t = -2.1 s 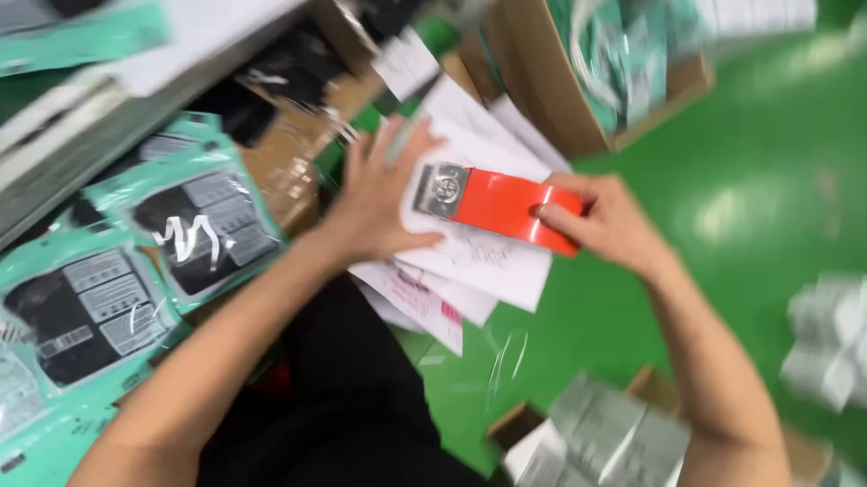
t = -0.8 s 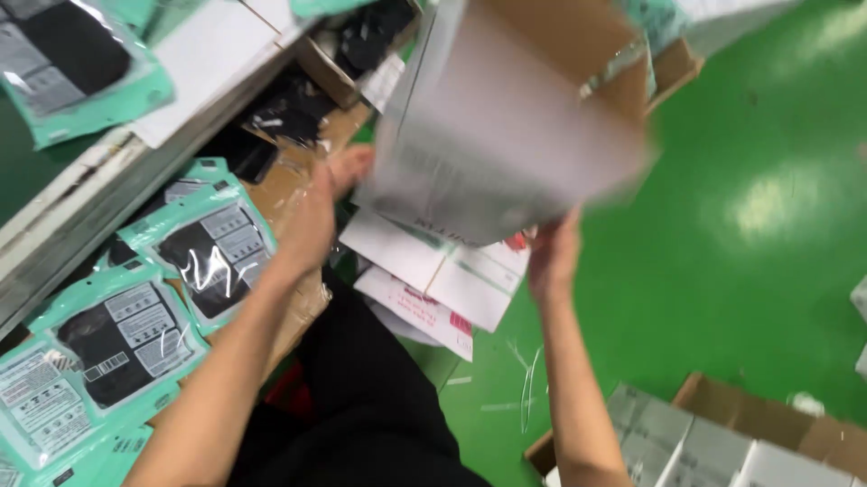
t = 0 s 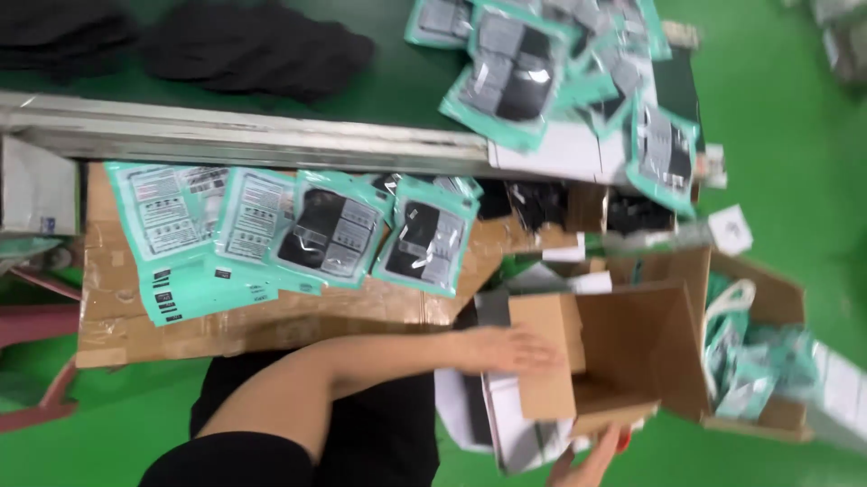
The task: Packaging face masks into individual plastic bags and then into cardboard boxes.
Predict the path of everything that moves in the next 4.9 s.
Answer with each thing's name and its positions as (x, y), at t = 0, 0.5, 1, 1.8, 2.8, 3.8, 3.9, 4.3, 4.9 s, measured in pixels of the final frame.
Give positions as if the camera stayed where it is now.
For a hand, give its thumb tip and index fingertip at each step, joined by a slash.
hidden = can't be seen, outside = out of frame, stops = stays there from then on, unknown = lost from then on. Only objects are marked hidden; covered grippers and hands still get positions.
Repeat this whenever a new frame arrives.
white cardboard box: (596, 358) (613, 364) stops
stack of black masks: (291, 57) (355, 107) (349, 308) (333, 338) (339, 315) (241, 350) (240, 346) (251, 326) (233, 315)
teal plastic mask bag: (253, 223) (253, 223) (253, 223) (253, 223) (230, 257) (238, 251) (240, 251) (220, 254) (232, 250)
left hand: (523, 361)/(558, 366) (399, 132)/(394, 95) (309, 328)/(294, 264) (316, 369)/(287, 283) (192, 300)/(200, 283) (216, 338)/(222, 316) (210, 336)/(221, 308) (207, 301)/(201, 303) (199, 316)/(186, 297)

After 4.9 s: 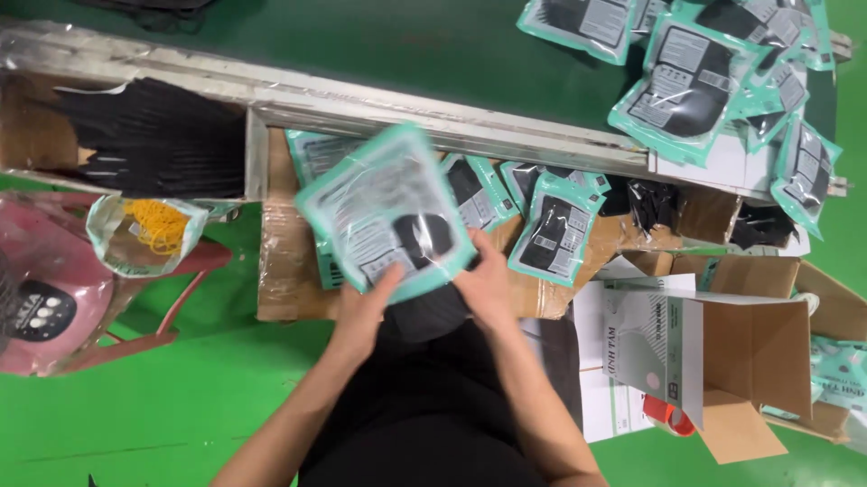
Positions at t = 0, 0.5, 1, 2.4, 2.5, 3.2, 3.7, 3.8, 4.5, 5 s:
stack of black masks: (427, 277) (455, 171) (552, 270) hidden hidden hidden hidden hidden hidden hidden
teal plastic mask bag: (386, 214) (441, 162) (557, 267) hidden hidden hidden hidden hidden hidden hidden
bunch of teal mask packs: hidden hidden hidden (626, 54) (628, 53) (662, 180) (792, 390) (796, 397) (713, 320) (713, 320)
teal pack of black masks: (474, 193) (474, 193) (474, 193) (474, 193) (474, 193) (474, 193) (474, 193) (474, 193) (460, 187) (503, 227)
teal pack of black masks: (555, 227) (555, 227) (555, 227) (555, 227) (555, 227) (555, 227) (555, 227) (555, 227) (555, 227) (519, 231)
left hand: (395, 274)/(378, 255) (466, 283)/(472, 281) (531, 278)/(536, 263) (598, 71)/(599, 58) (599, 67)/(603, 58) (628, 181)/(637, 154) (710, 352)/(733, 287) (626, 286)/(636, 239) (450, 193)/(433, 125) (499, 229)/(480, 186)
right hand: (439, 257)/(451, 240) (466, 242)/(459, 231) (578, 271)/(610, 241) outside outside (698, 223)/(752, 199) (795, 399)/(794, 368) (798, 410)/(794, 380) (641, 259)/(653, 252) (538, 233)/(540, 221)

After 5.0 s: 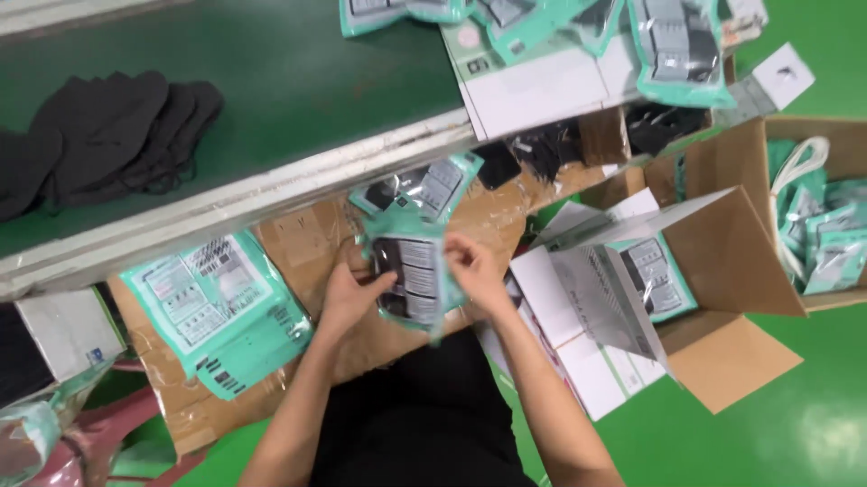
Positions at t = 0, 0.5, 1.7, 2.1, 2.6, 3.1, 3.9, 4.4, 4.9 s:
teal pack of black masks: (396, 277) (395, 286) (725, 269) (661, 280) hidden hidden hidden hidden hidden
teal pack of black masks: (417, 271) (440, 270) (721, 240) (662, 266) hidden hidden hidden hidden hidden
teal pack of black masks: (420, 187) (420, 187) (710, 221) (655, 264) hidden hidden hidden hidden hidden
bunch of teal mask packs: hidden hidden (392, 73) (388, 61) (413, 329) (410, 324) (387, 265) (799, 269) (705, 295)
stack of black masks: hidden hidden hidden hidden (113, 155) (113, 155) (113, 155) (138, 143) (208, 137)
left hand: (396, 279)/(365, 241) (423, 278)/(398, 261) (405, 184)/(407, 128) (359, 84)/(324, 50) (390, 299)/(403, 282) (410, 334)/(339, 291) (392, 314)/(369, 277) (68, 187)/(64, 164) (228, 197)/(218, 156)
right hand: (446, 256)/(445, 241) (465, 221)/(446, 224) (691, 303)/(716, 253) (664, 287)/(677, 245) (538, 18)/outside (452, 26)/outside (413, 296)/(424, 265) (831, 302)/(819, 294) (711, 291)/(722, 275)

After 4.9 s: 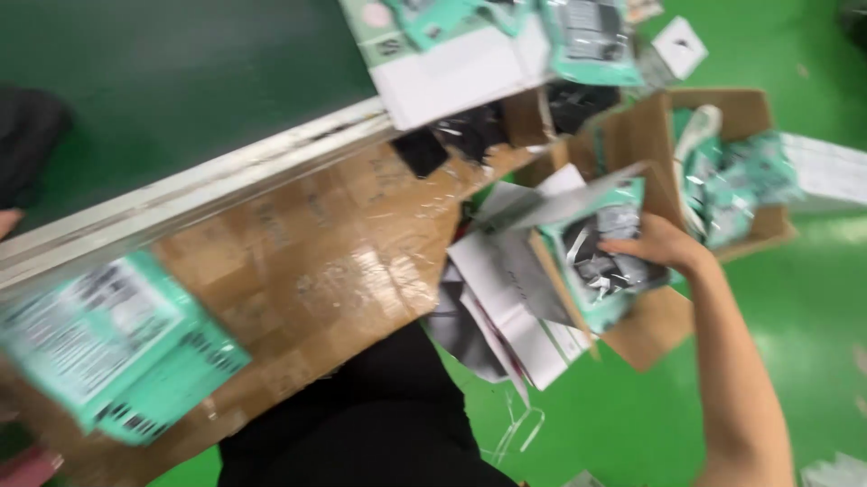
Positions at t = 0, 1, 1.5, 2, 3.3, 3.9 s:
stack of black masks: (27, 135) (325, 266) (315, 256) (227, 320) (265, 246) (339, 321)
teal plastic mask bag: (95, 331) (95, 331) (95, 331) (78, 317) (259, 254) (333, 304)
left hand: (73, 208)/(46, 159) (334, 323)/(256, 250) (287, 301)/(238, 258) (158, 341)/(150, 331) (296, 342)/(292, 318) (264, 289)/(270, 275)
right hand: (606, 251)/(615, 235) (326, 287)/(329, 209) (340, 254)/(338, 227) (222, 308)/(224, 290) (316, 281)/(319, 271) (380, 248)/(375, 239)

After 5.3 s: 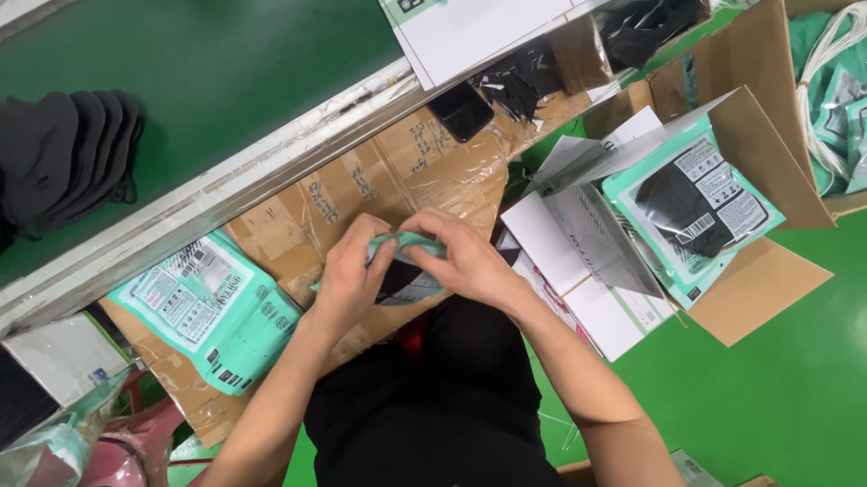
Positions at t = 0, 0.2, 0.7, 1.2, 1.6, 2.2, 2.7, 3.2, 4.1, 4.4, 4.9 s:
orange tape dispenser: (700, 284) (700, 284) (700, 284) (700, 284) (700, 284) (700, 284) (700, 284) (700, 284) (700, 284) (699, 258) (708, 275)
white cardboard box: (671, 216) (671, 216) (671, 216) (688, 231) (684, 249) (676, 240) (655, 237) (654, 240) (662, 258) (664, 263) (654, 252)
bunch of teal mask packs: (691, 207) (691, 207) (691, 207) (725, 233) (724, 249) hidden hidden hidden hidden hidden hidden
stack of black masks: (402, 277) (405, 277) (365, 235) (347, 215) stops
teal plastic mask bag: (396, 266) (403, 265) (366, 224) (352, 212) stops
left hand: (394, 241)/(387, 236) (397, 240)/(390, 240) (336, 188)/(332, 185) (615, 278)/(656, 208) (629, 303)/(693, 252) (656, 243)/(695, 188) (683, 281)/(700, 233) (659, 273)/(669, 256) (668, 254)/(691, 212) (668, 249)/(690, 214) (667, 238)/(692, 205)
right hand: (408, 252)/(404, 237) (407, 246)/(411, 234) (453, 217)/(457, 197) (683, 325)/(756, 291) (673, 338)/(711, 283) (721, 249)/(732, 225) (667, 191)/(667, 173) (587, 114)/(582, 106) (703, 255)/(713, 247) (695, 281)/(709, 270) (786, 285)/(757, 292)

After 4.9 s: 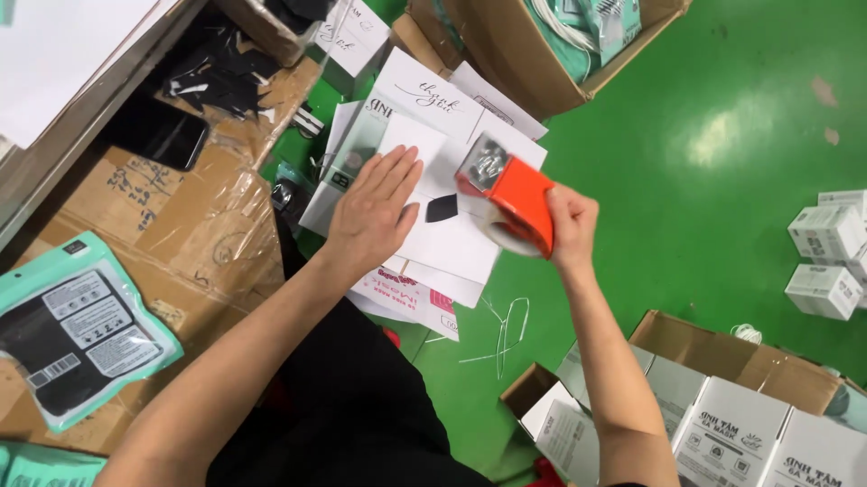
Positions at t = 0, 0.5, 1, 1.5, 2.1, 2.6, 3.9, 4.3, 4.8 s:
orange tape dispenser: (512, 198) (496, 233) (382, 212) (381, 196) (585, 275) (552, 252) (518, 202) (507, 182) (507, 182)
white cardboard box: (436, 210) (419, 211) (419, 211) (385, 218) (429, 201) (430, 180) hidden hidden hidden
flattened white printed carton: (406, 122) (406, 122) (406, 122) (406, 122) (406, 122) (406, 122) (457, 171) (453, 156) (471, 147)
left hand: (414, 204)/(416, 161) (481, 192)/(468, 219) (328, 158)/(314, 167) (423, 237)/(332, 137) (419, 224)/(364, 135) (475, 261)/(481, 239) (433, 119)/(425, 107) (411, 292)/(370, 214) (416, 311)/(400, 221)
right hand: (555, 192)/(541, 205) (564, 228)/(540, 207) (463, 197)/(466, 202) (464, 170)/(466, 185) (611, 260)/(611, 263) (535, 245)/(558, 242) (554, 216)/(529, 198) (537, 141)/(561, 129) (560, 113)/(566, 80)

